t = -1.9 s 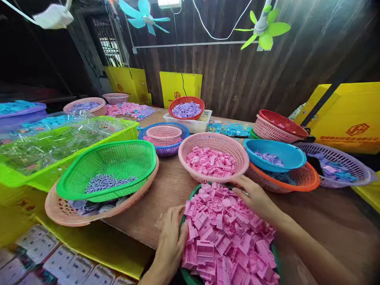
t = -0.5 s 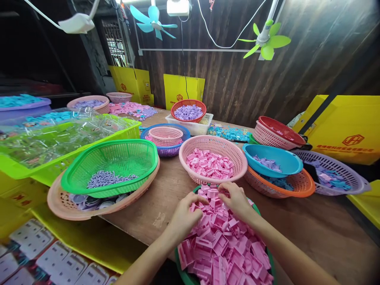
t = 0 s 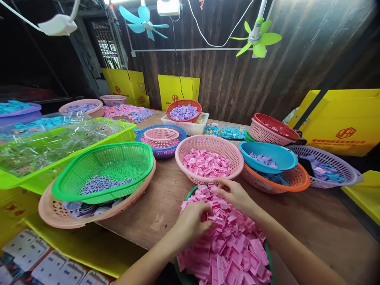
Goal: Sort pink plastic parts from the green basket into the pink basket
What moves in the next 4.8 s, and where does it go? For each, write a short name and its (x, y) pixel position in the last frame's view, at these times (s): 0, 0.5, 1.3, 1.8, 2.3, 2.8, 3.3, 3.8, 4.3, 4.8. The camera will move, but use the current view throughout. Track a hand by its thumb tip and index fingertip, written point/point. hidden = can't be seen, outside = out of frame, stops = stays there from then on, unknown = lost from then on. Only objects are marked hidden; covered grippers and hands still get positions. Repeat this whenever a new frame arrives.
left hand: (212, 223)/(213, 220) (205, 152)/(205, 147) (207, 199)/(206, 192) (209, 207)/(211, 181) (209, 177)/(211, 178) (217, 206)/(214, 202) (211, 193)/(210, 191) (193, 208)/(192, 210) (203, 209)/(197, 212) (195, 178)/(194, 176)
right hand: (218, 190)/(214, 184) (230, 159)/(224, 156) (237, 242)/(235, 242) (224, 233)/(227, 223) (229, 173)/(229, 186) (250, 218)/(248, 206) (256, 209)/(249, 205) (251, 206)/(244, 201) (246, 192)/(248, 196) (238, 197)/(240, 198)

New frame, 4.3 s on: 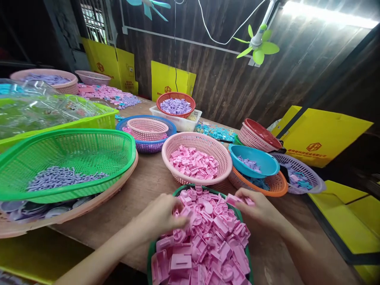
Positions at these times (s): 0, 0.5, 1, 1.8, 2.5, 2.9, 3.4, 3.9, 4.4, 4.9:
left hand: (189, 214)/(182, 217) (184, 179)/(182, 177) (193, 208)/(192, 197) (181, 190)/(176, 210) (172, 216)/(177, 202) (180, 224)/(179, 209) (182, 201)/(190, 202) (176, 214)/(174, 220) (172, 247)/(172, 247) (174, 232)/(182, 222)
right hand: (236, 197)/(237, 202) (227, 201)/(229, 203) (228, 207)/(234, 212) (203, 193)/(203, 196) (217, 206)/(206, 203) (215, 218)/(205, 216) (209, 228)/(203, 212) (216, 221)/(215, 224) (190, 212)/(190, 215) (211, 251)/(213, 258)

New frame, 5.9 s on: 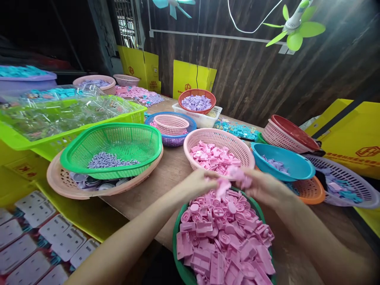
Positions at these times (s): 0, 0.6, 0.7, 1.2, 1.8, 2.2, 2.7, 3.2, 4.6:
left hand: (221, 182)/(226, 182) (184, 243)/(190, 225) (182, 255)/(188, 234) (188, 237)/(190, 222) (194, 229)/(202, 232) (197, 243)/(200, 246) (202, 268)/(200, 273) (211, 198)/(212, 204) (221, 213)/(222, 211)
right hand: (241, 168)/(235, 169) (222, 232)/(216, 215) (212, 240)/(206, 219) (229, 218)/(230, 216) (241, 220)/(230, 207) (243, 211)/(239, 214) (226, 252)/(224, 262) (235, 190)/(236, 195) (256, 214)/(257, 216)

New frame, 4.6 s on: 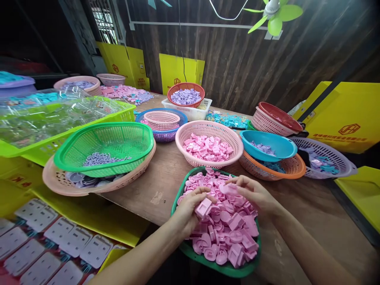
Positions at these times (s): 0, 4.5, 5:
large blue basket with pink parts: (161, 127) (362, 204) (364, 268)
left hand: (208, 193)/(210, 191) (268, 184)/(263, 179) (302, 264)/(285, 249)

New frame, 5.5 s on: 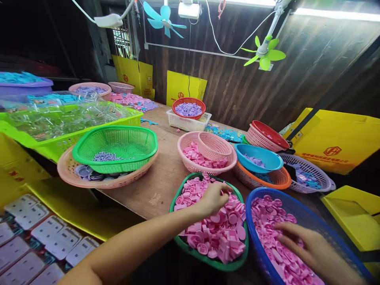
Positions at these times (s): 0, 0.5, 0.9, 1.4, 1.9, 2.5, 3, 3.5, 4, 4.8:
small empty pink basket: (214, 146) (214, 146) (214, 146) (214, 146) (214, 146) (214, 146) (214, 146) (213, 146) (254, 139) (262, 154)
left hand: (229, 200)/(238, 196) (223, 189)/(224, 188) (212, 187)/(212, 186) (222, 191)/(227, 186) (217, 188)/(217, 182) (201, 190)/(200, 188) (197, 180)/(196, 188) (193, 153)/(193, 147) (186, 166)/(193, 161) (210, 197)/(211, 194)

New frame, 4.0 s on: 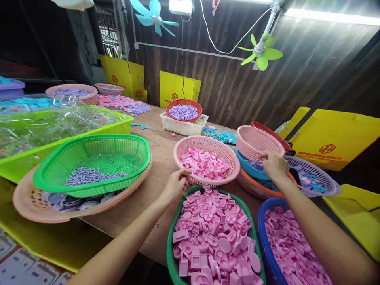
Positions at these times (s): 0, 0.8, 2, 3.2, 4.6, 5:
small empty pink basket: (259, 145) (273, 163) stops
left hand: (185, 180)/(193, 174) (216, 220)/(218, 216) unknown
right hand: (261, 157)/(260, 156) (245, 221)/(239, 213) (232, 216)/(238, 221) (238, 210)/(241, 215) (238, 156)/(233, 151) (254, 248)/(247, 239)

